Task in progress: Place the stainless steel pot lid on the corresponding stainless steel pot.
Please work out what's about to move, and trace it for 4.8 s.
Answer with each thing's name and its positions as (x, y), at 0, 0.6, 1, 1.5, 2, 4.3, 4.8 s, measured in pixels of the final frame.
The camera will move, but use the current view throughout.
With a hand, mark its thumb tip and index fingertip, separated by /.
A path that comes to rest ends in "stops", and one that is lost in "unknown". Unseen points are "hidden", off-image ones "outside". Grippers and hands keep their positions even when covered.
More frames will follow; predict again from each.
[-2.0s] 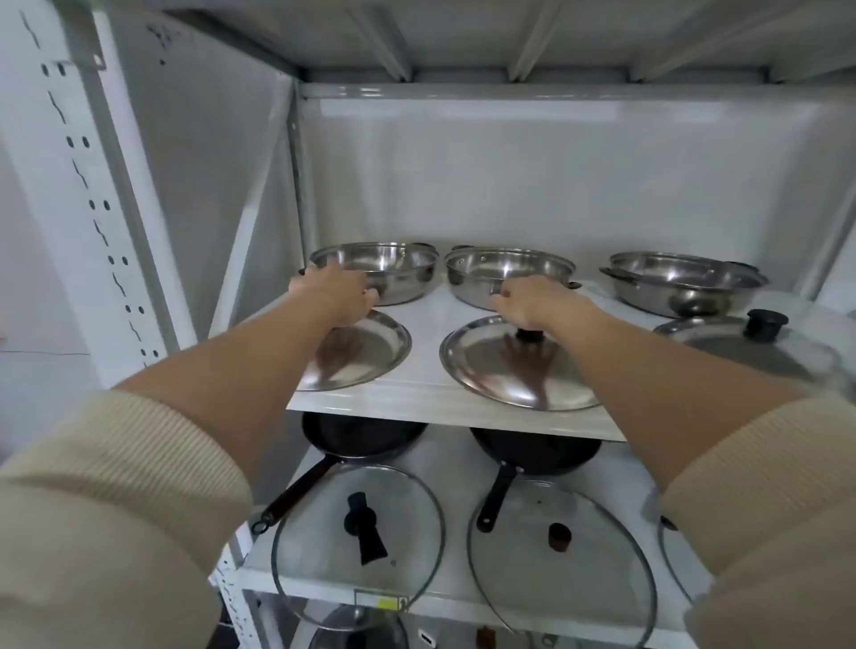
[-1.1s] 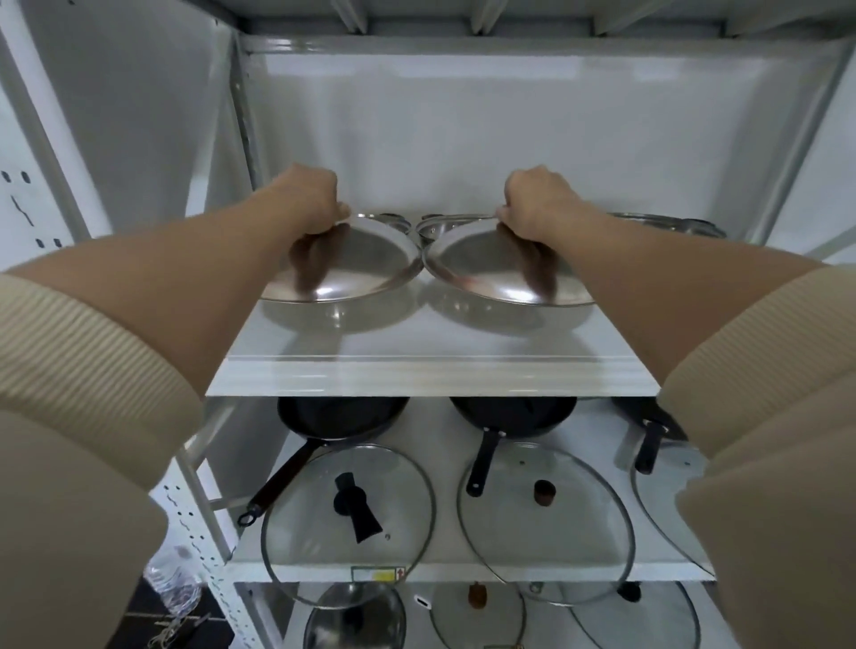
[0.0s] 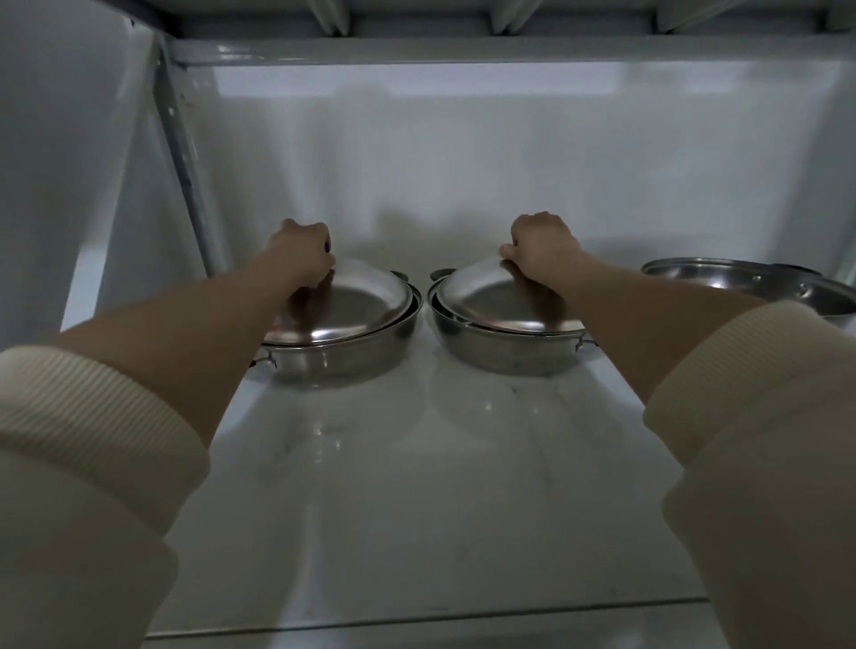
stainless steel lid with black knob: (332, 302) (336, 305) (337, 305) (337, 305) (377, 306) stops
left hand: (328, 253)/(318, 246) (328, 259)/(321, 252) (327, 259)/(320, 251) (321, 262)/(314, 253) (417, 234)/(402, 231) unknown
right hand: (509, 248)/(527, 252) (496, 254)/(513, 261) (506, 247)/(521, 249) (507, 250)/(520, 257) (514, 245)/(526, 242) outside outside

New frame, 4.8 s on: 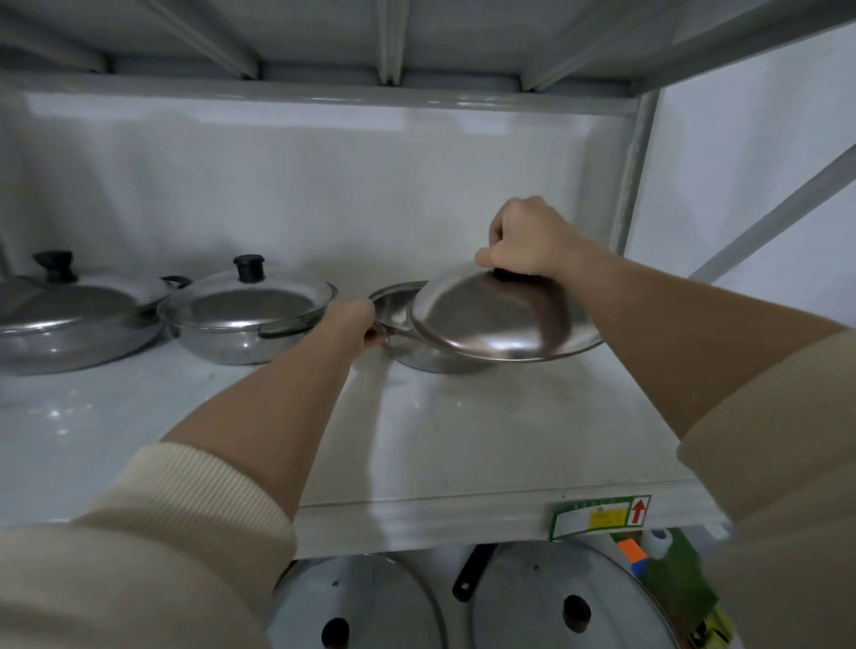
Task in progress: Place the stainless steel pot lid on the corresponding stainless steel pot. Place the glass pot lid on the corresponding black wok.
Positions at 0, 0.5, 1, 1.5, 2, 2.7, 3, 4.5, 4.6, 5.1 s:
stainless steel lid with black knob: (508, 313) (454, 305) (445, 307) (444, 308) (440, 310) (462, 299) (462, 299) hidden hidden hidden
left hand: (372, 318)/(376, 312) (371, 297)/(383, 307) (362, 307)/(381, 309) (359, 313)/(386, 317) (358, 313)/(377, 314) (301, 313)/(299, 311) (39, 371)/(55, 369) outside outside outside
right hand: (483, 258)/(498, 260) (440, 261)/(450, 261) (433, 266)/(441, 266) (433, 268)/(438, 267) (434, 265)/(446, 271) (391, 302)/(403, 303) (227, 364)/(250, 363) outside outside/(43, 648) outside

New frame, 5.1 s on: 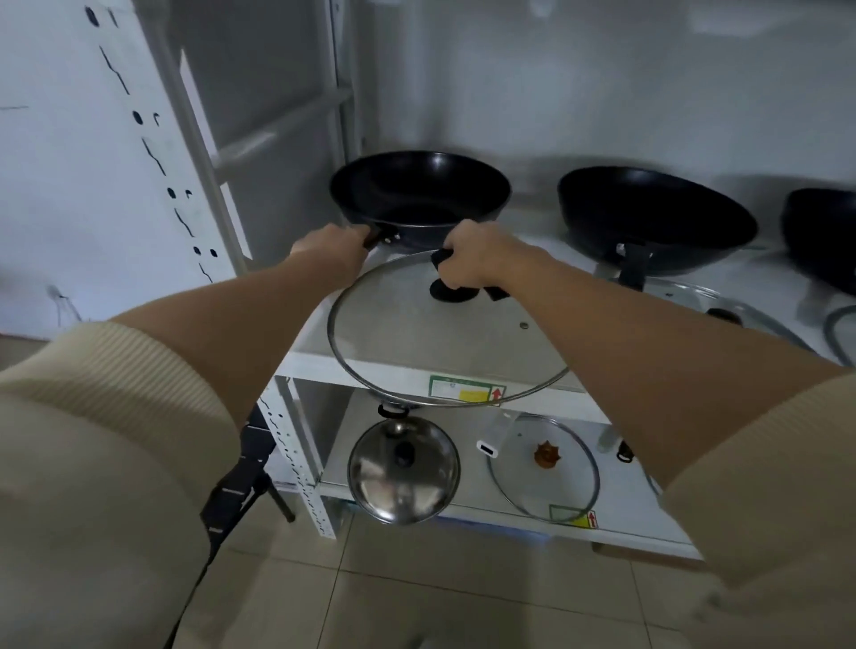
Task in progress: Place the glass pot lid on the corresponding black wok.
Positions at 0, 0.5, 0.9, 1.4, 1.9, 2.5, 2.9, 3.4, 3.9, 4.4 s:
glass lid with black lever handle: (452, 324) (508, 282) (455, 240) (421, 206) (412, 204) stops
left hand: (361, 244)/(366, 238) (350, 264)/(356, 257) (345, 266)/(335, 250) (370, 252)/(356, 247) (387, 245)/(361, 243) (394, 243)/(363, 240) (381, 239)/(352, 249) (391, 217)/(374, 196) (531, 278)/(514, 267) (658, 279)/(626, 269)
right hand: (449, 268)/(453, 268) (518, 222)/(518, 230) (462, 183)/(468, 183) (431, 156)/(432, 152) (429, 159)/(425, 160) (433, 154)/(438, 154) (433, 150)/(441, 151) (434, 165)/(437, 146) (652, 251)/(650, 232) (763, 295)/(757, 291)

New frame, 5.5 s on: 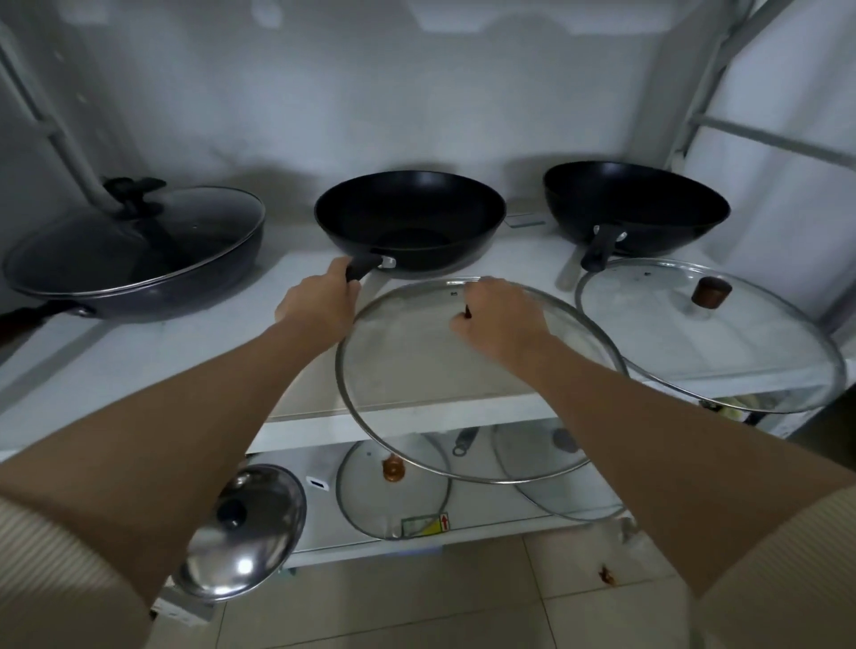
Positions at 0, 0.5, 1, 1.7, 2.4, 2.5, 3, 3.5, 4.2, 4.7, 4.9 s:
glass lid with wooden knob: (479, 375) (506, 344) (393, 262) (383, 246) (388, 248) (389, 250) (388, 248) stops
glass lid with wooden knob: (709, 331) (709, 331) (709, 331) (709, 331) (709, 331) (709, 331) (709, 331) (709, 331) (709, 331) (709, 331) (728, 331)
left hand: (350, 278)/(344, 268) (300, 321)/(298, 320) (277, 298)/(259, 318) (271, 266)/(287, 275) (277, 275)/(286, 284) (278, 275)/(284, 286) (274, 272)/(273, 282) (319, 265)/(298, 260) (611, 263)/(586, 255) (647, 242)/(623, 230) (618, 251)/(614, 230)
right hand: (469, 313)/(481, 322) (488, 267)/(504, 264) (364, 192)/(379, 191) (363, 188)/(375, 184) (369, 196)/(378, 187) (371, 196)/(380, 189) (377, 209)/(380, 199) (412, 227)/(409, 201) (711, 232)/(707, 224) (722, 253)/(711, 248) (701, 273)/(699, 277)

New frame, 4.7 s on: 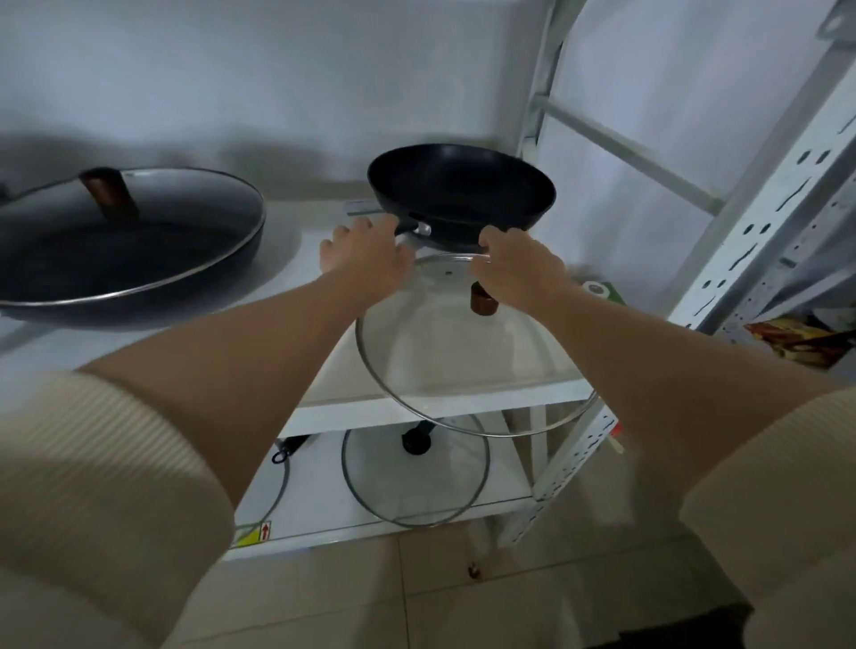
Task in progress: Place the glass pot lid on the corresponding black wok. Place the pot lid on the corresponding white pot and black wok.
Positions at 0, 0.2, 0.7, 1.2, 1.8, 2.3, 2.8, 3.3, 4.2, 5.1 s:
glass lid with wooden knob: (479, 341) (475, 343) (494, 349) (538, 380) (474, 253) (437, 212) (437, 216) (434, 216) (426, 202) (426, 202)
left hand: (401, 241)/(392, 225) (383, 249)/(393, 224) (365, 245)/(379, 227) (315, 286)/(322, 276) (320, 225)/(334, 262) (341, 215)/(341, 233) (337, 222)/(327, 235) (334, 227)/(329, 237) outside/(12, 215) outside
right hand: (483, 256)/(484, 249) (471, 276)/(476, 280) (489, 280)/(498, 288) (520, 274)/(531, 286) (463, 176)/(475, 185) (423, 155)/(436, 161) (416, 162)/(429, 159) (415, 166)/(424, 161) (160, 177)/(174, 189) outside

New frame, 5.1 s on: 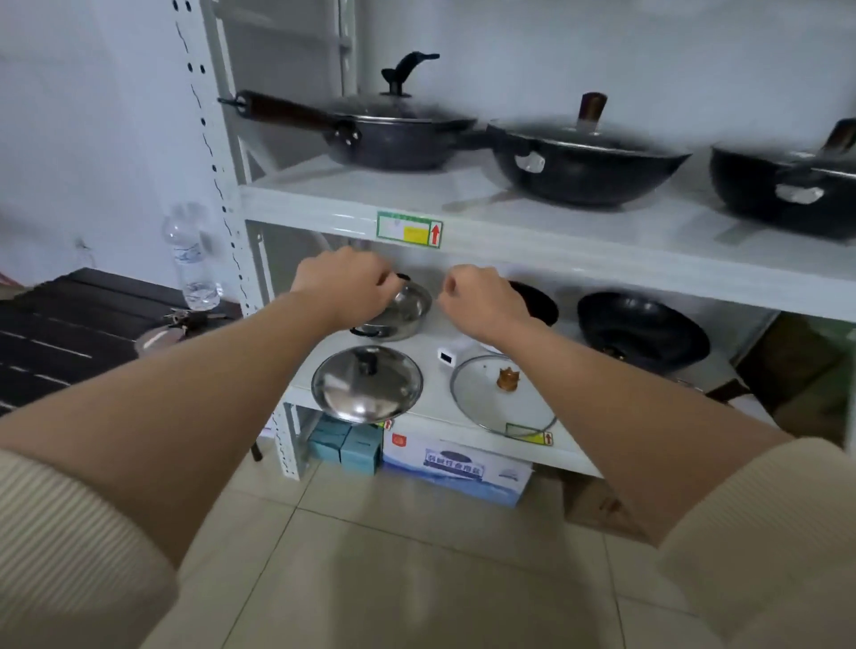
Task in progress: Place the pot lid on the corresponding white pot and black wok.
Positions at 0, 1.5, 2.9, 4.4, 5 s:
small stainless steel lid with black knob: (366, 383) (373, 392) (354, 322) (376, 321) (376, 318)
left hand: (390, 271)/(370, 295) (380, 368)/(376, 360) (366, 293)/(359, 293) (383, 302)/(380, 292) (482, 331)/(464, 323)
right hand: (450, 291)/(447, 294) (400, 319)/(399, 321) (415, 326)/(414, 327) (421, 329)/(418, 333) (512, 333)/(510, 335)

